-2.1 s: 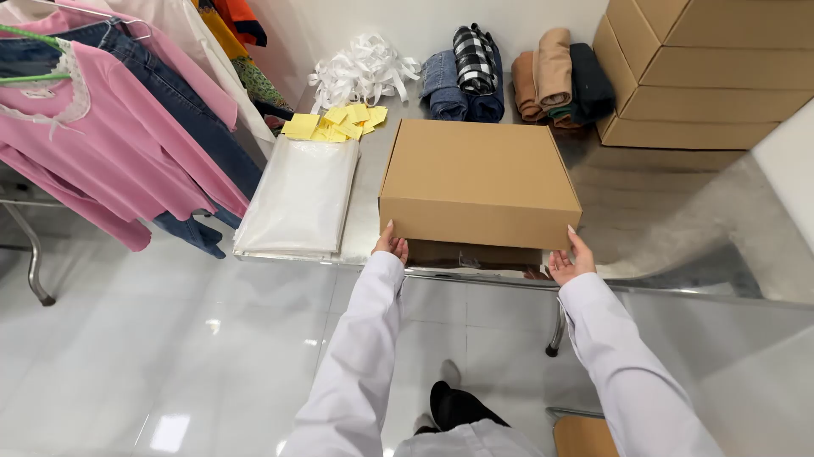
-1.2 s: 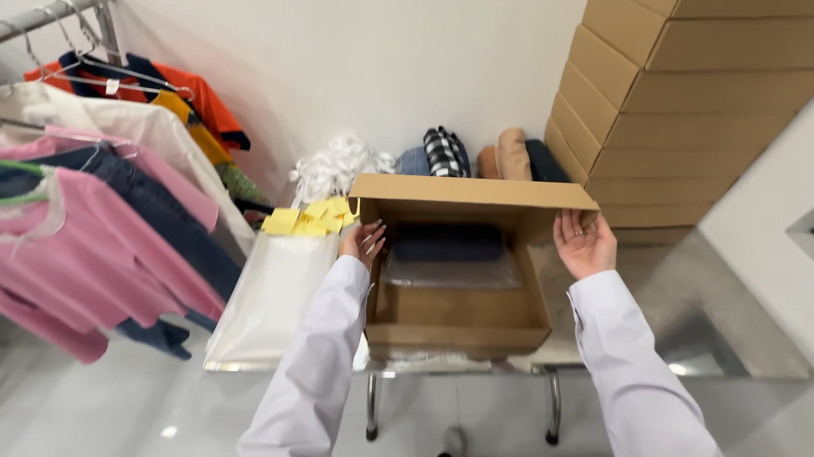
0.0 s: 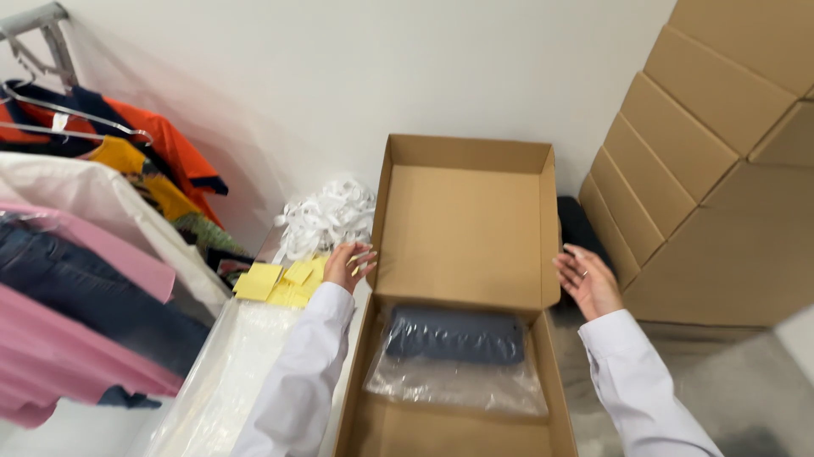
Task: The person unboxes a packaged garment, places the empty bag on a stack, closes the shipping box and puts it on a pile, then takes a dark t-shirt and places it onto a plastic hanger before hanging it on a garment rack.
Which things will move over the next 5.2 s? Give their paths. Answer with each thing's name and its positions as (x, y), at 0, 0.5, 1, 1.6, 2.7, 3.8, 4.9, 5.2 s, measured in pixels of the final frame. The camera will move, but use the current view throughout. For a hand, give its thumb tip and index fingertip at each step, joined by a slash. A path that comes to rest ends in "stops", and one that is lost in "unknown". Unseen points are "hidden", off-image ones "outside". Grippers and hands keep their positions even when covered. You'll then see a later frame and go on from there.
clear plastic zip bag: (455, 362) (455, 362) (455, 362) (439, 368) (437, 388) (448, 344) (432, 342) (433, 342)
navy garment with white stripes: (455, 336) (455, 336) (455, 336) (455, 336) (437, 367) (446, 346) (434, 372) (433, 371)
left hand: (354, 244)/(358, 245) (331, 315)/(344, 317) (365, 390)/(371, 412) (377, 399)/(361, 379) (371, 437)/(359, 423) (380, 357)/(368, 326) (335, 328)/(335, 331) (348, 344)/(328, 345)
right hand: (578, 255)/(570, 247) (583, 361)/(569, 346) outside/(513, 443) (493, 422)/(513, 390) (505, 440)/(515, 415) (503, 371)/(521, 362) (546, 329)/(542, 337) (537, 325)/(534, 338)

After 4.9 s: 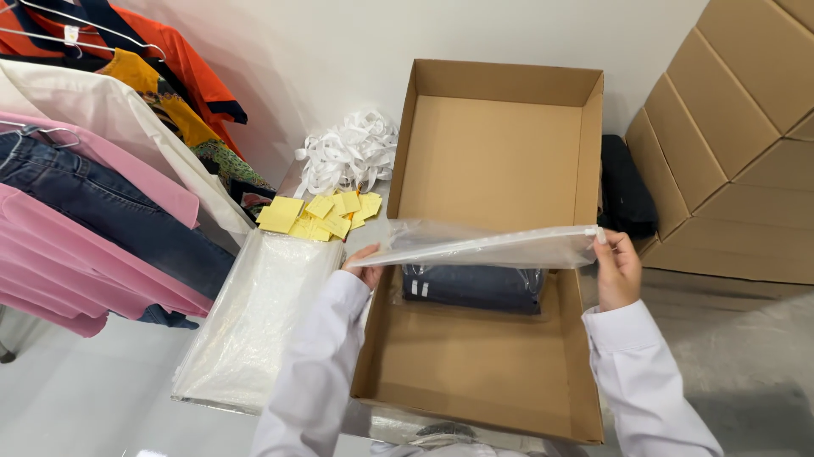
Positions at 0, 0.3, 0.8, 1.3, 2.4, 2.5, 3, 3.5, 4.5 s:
navy garment with white stripes: (473, 284) (478, 278) (481, 262) (471, 254) (468, 256) (469, 256) (473, 266) (471, 273) (465, 268)
left hand: (376, 242)/(376, 246) (393, 250)/(374, 251) (506, 262)/(503, 238) (502, 261)/(508, 260) (544, 255)/(539, 258) (540, 260)/(536, 260) (469, 250)/(470, 246) (373, 238)/(371, 242) (374, 254)/(375, 253)
right hand: (600, 237)/(595, 245) (595, 228)/(589, 242) (548, 247)/(549, 253) (531, 261)/(528, 258) (553, 254)/(544, 270) (552, 255)/(540, 266) (577, 240)/(565, 260) (590, 229)/(588, 248) (446, 264)/(436, 252)

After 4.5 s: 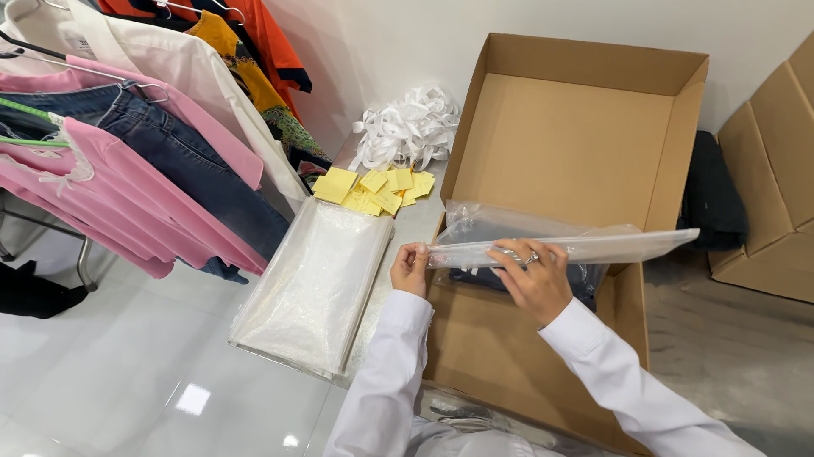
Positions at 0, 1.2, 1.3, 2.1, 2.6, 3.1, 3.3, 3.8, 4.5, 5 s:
clear plastic zip bag: (534, 251) (549, 249) (552, 250) (545, 244) (549, 263) (552, 278) (600, 282) (631, 333) (606, 307) (603, 308)
navy garment with white stripes: (521, 274) (523, 258) (523, 259) (526, 272) (537, 263) (520, 277) (520, 283) (526, 292) (641, 306) (730, 361)
left hand: (421, 244)/(422, 244) (459, 253)/(456, 257) (476, 261)/(469, 260) (463, 200)/(471, 207) (429, 232)/(455, 216) (433, 245)/(437, 246) (461, 252)/(452, 248) (488, 262)/(482, 273) (464, 242)/(460, 253) (459, 234)/(452, 240)
right hand: (500, 267)/(491, 252) (519, 270)/(527, 268) (521, 272)/(531, 270) (504, 248)/(507, 225) (509, 262)/(507, 239) (472, 254)/(478, 245) (495, 247)/(496, 250) (532, 267)/(525, 277) (645, 289)/(631, 286) (734, 378)/(738, 347)

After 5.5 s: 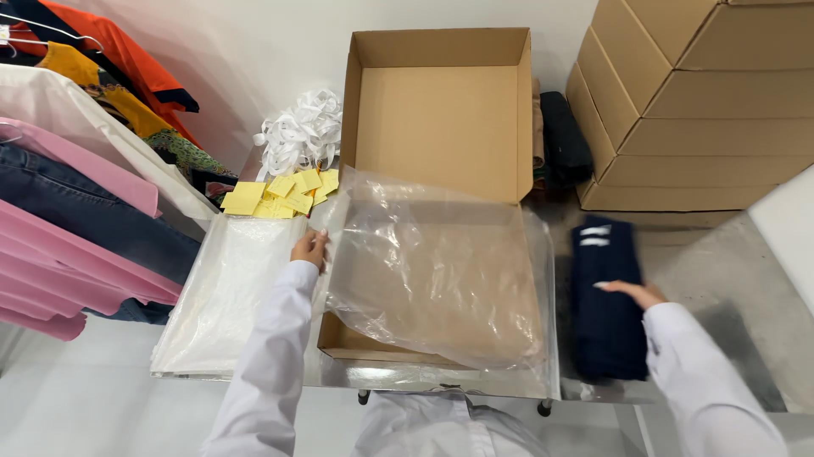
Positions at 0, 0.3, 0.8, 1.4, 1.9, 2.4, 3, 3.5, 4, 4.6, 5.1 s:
clear plastic zip bag: (443, 273) (439, 282) (445, 283) (446, 275) (440, 288) (437, 287) (437, 296) (442, 312) (442, 305) (447, 305) (439, 311)
navy garment with white stripes: (608, 300) (590, 300) (609, 288) stops
left hand: (326, 230)/(328, 243) (335, 247)/(325, 247) (323, 295)/(305, 308) (314, 314)/(298, 321) (317, 307)/(314, 309) (307, 328)/(301, 332) (304, 317)/(305, 319) (312, 296)/(301, 298) (325, 239)/(320, 238) (325, 219)/(324, 219) (329, 222)/(317, 206)
right hand: (604, 285)/(613, 283) (583, 275)/(608, 249) (532, 281)/(548, 278) (534, 269)/(558, 267) (545, 321)/(554, 327) (558, 299)/(566, 303) (540, 271)/(547, 276) (547, 267)/(549, 271) (543, 244)/(551, 243) (539, 222)/(545, 221) (536, 212)/(544, 207)

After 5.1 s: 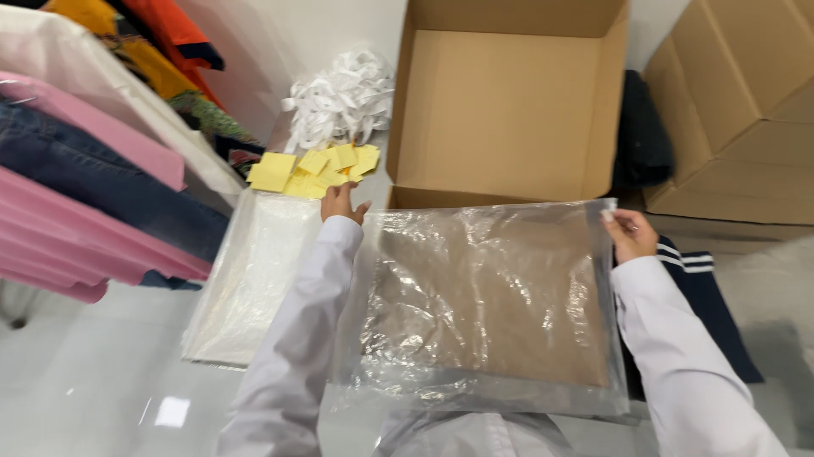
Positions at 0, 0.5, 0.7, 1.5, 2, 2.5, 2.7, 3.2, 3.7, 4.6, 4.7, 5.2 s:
clear plastic zip bag: (481, 307) (484, 312) (485, 308) (496, 284) (484, 289) (479, 261) (474, 280) (461, 269) (483, 235) (455, 190) (456, 187) (482, 183)
left hand: (369, 204)/(356, 185) (558, 212)/(559, 209) (553, 207)/(550, 205) (480, 157)/(476, 160) (473, 191)/(465, 167) (368, 266)/(359, 264) (355, 265)/(344, 266) (339, 252)/(332, 256) (361, 209)/(360, 205) (342, 179)/(346, 182) (344, 182)/(348, 185) (415, 181)/(411, 186)
right hand: (604, 211)/(614, 205) (560, 232)/(566, 217) (559, 211)/(560, 210) (634, 310)/(638, 315) (555, 272)/(564, 254) (578, 241)/(582, 241) (575, 248)/(581, 242) (556, 238)/(561, 232) (600, 205)/(608, 205) (531, 193)/(562, 165) (476, 204)/(493, 169) (462, 178)/(461, 172)

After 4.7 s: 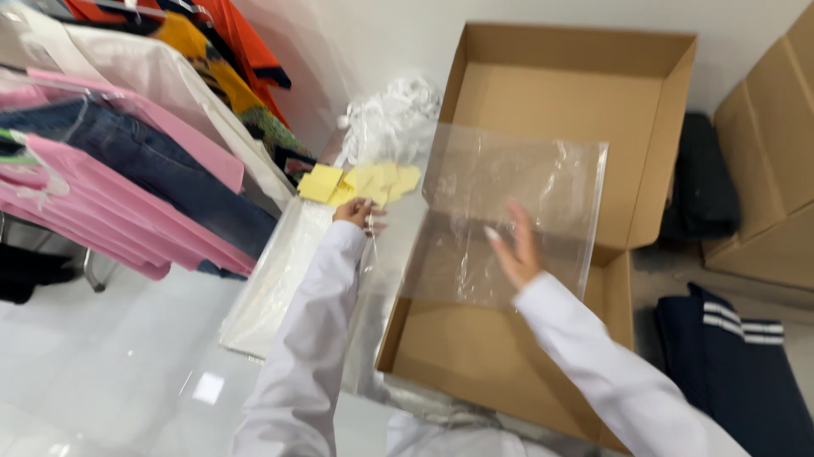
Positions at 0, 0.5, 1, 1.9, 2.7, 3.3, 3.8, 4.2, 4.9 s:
clear plastic zip bag: (481, 216) (503, 216) (519, 219) (522, 241) (339, 278) (322, 277) (312, 278) (310, 278) (300, 278)
left hand: (374, 200)/(378, 203) (437, 207)/(434, 211) (576, 260)/(563, 238) (479, 231)/(470, 229) (290, 261)/(283, 252) (288, 251)/(286, 243) (288, 264)/(278, 237) (292, 266)/(291, 245) (293, 263)/(295, 245)
right hand: (493, 236)/(513, 203) (486, 208)/(487, 201) (563, 229)/(574, 217) (576, 247)/(589, 251) (398, 260)/(399, 250) (369, 271)/(377, 270) (367, 276)/(376, 278) (360, 280)/(369, 278) (336, 241)/(356, 219)

